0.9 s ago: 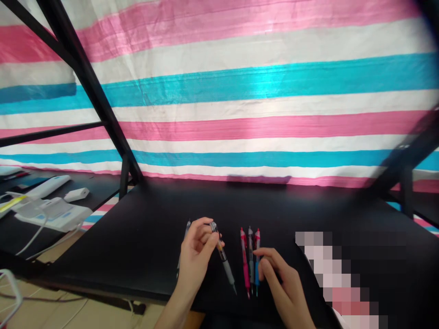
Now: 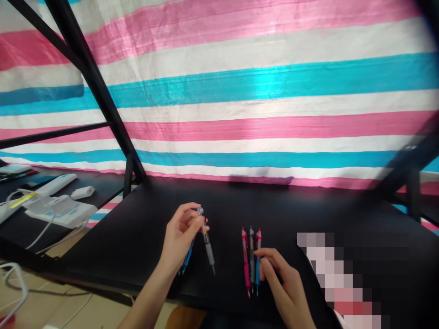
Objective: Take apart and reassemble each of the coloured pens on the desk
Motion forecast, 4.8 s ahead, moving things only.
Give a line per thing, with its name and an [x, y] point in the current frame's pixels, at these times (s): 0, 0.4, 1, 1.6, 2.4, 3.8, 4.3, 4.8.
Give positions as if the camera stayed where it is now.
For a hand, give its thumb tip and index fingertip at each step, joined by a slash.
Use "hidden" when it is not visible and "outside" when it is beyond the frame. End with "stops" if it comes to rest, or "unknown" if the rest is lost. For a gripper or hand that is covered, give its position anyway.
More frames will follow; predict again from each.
clear pen with grey grip: [207, 241] [201, 239] [194, 248] [202, 235] stops
pink pen with pink grip: [246, 261] [246, 261] [246, 261] [240, 262] [231, 256] [232, 249] stops
left hand: [203, 216]/[200, 208] [207, 215]/[206, 209] [205, 227]/[211, 216] [238, 258]/[242, 257] [222, 256]/[234, 262] [216, 243]/[212, 239] stops
right hand: [262, 259]/[254, 257] [262, 260]/[255, 257] [264, 259]/[257, 260] [271, 253]/[261, 256] [258, 260]/[251, 270] [260, 260]/[253, 247] [259, 260]/[255, 258] [261, 253]/[259, 267]

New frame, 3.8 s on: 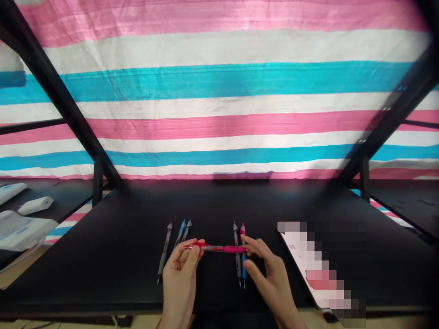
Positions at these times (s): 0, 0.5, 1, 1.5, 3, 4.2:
pink pen with pink grip: [217, 249] [220, 253] [219, 251] [218, 251] [227, 250] [221, 252]
right hand: [244, 256]/[237, 244] [243, 255]/[240, 255] [245, 249]/[243, 262] [247, 247]/[245, 261] [271, 255]/[275, 257] [249, 251]/[248, 273]

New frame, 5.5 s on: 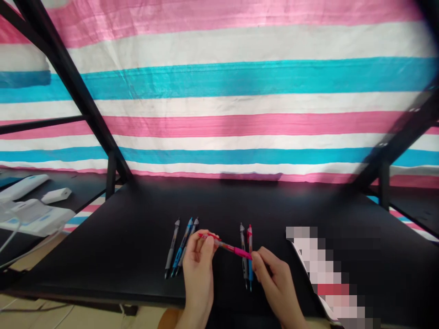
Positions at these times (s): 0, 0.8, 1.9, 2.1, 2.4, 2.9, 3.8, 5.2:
pink pen with pink grip: [228, 247] [209, 254] [198, 235] [196, 242] [191, 247] [196, 238] stops
clear pen with grey grip: [244, 255] [244, 255] [244, 255] [244, 255] [244, 255] [241, 257] [228, 252] [228, 248]
left hand: [212, 236]/[208, 235] [203, 228]/[196, 218] [202, 211]/[201, 203] [204, 222]/[207, 210] [199, 226]/[206, 216] [233, 260]/[248, 254] [226, 249]/[232, 255] [217, 245]/[211, 239]
right hand: [252, 252]/[258, 278] [255, 252]/[247, 262] [254, 254]/[248, 265] [253, 254]/[247, 266] [255, 254]/[248, 267] [269, 247]/[259, 257] [250, 253]/[245, 265] [253, 252]/[247, 260]

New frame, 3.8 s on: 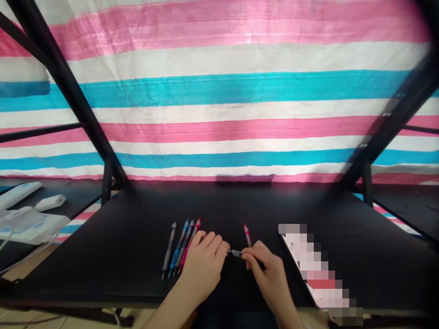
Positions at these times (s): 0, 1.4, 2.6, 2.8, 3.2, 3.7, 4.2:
left hand: [221, 247]/[227, 253] [212, 243]/[207, 238] [206, 242]/[204, 243] [206, 243]/[204, 244] [205, 243]/[204, 243] [202, 243]/[200, 243] [199, 243]/[196, 244]
right hand: [244, 250]/[240, 262] [246, 249]/[242, 257] [249, 248]/[250, 262] [251, 246]/[249, 259] [249, 247]/[246, 256] [255, 249]/[254, 249] [269, 248]/[268, 247]

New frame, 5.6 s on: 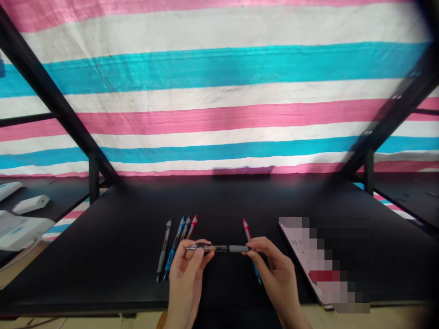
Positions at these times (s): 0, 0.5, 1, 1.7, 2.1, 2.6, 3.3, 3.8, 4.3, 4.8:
clear pen with grey grip: [220, 249] [218, 249] [216, 249] [215, 248] [196, 250] [201, 253] [194, 251] [195, 243] [191, 248] [191, 245]
left hand: [204, 247]/[198, 249] [201, 246]/[197, 248] [200, 246]/[196, 247] [198, 240]/[200, 238] [194, 221]/[188, 207] [201, 217]/[197, 209] [202, 214]/[198, 203] [205, 209]/[201, 202] [202, 223]/[206, 214] [202, 227]/[210, 220]
right hand: [250, 249]/[247, 252] [247, 250]/[246, 253] [246, 252]/[242, 257] [244, 253]/[241, 264] [248, 254]/[240, 249] [250, 252]/[242, 246] [250, 252]/[242, 246] [250, 251]/[243, 245] [251, 249]/[244, 245] [273, 242]/[266, 236]

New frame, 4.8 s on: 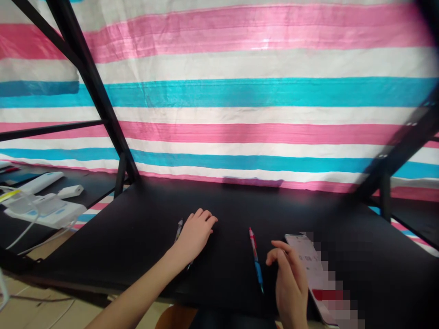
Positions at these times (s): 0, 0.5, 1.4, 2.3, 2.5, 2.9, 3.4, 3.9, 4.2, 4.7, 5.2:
red pen with blue grip: [256, 259] [246, 255] [232, 248] [235, 259] [235, 255] [234, 252] [234, 248] [237, 248] [241, 248] [242, 248] [239, 251]
left hand: [211, 229]/[219, 224] [241, 253]/[248, 254] [218, 243]/[217, 242] [219, 248]/[219, 247] [219, 246]/[218, 247] [216, 247]/[217, 246] [216, 246]/[216, 246] [214, 245]/[214, 245] [212, 245]/[211, 245] [214, 245]/[210, 251] [217, 246]/[210, 251]
right hand: [278, 251]/[272, 245] [264, 247]/[257, 246] [252, 249]/[250, 273] [251, 248]/[250, 267] [247, 253]/[248, 256] [249, 251]/[246, 253] [252, 250]/[250, 257] [263, 254]/[263, 254] [278, 255]/[278, 256] [280, 256]/[280, 258] [264, 257]/[264, 260]

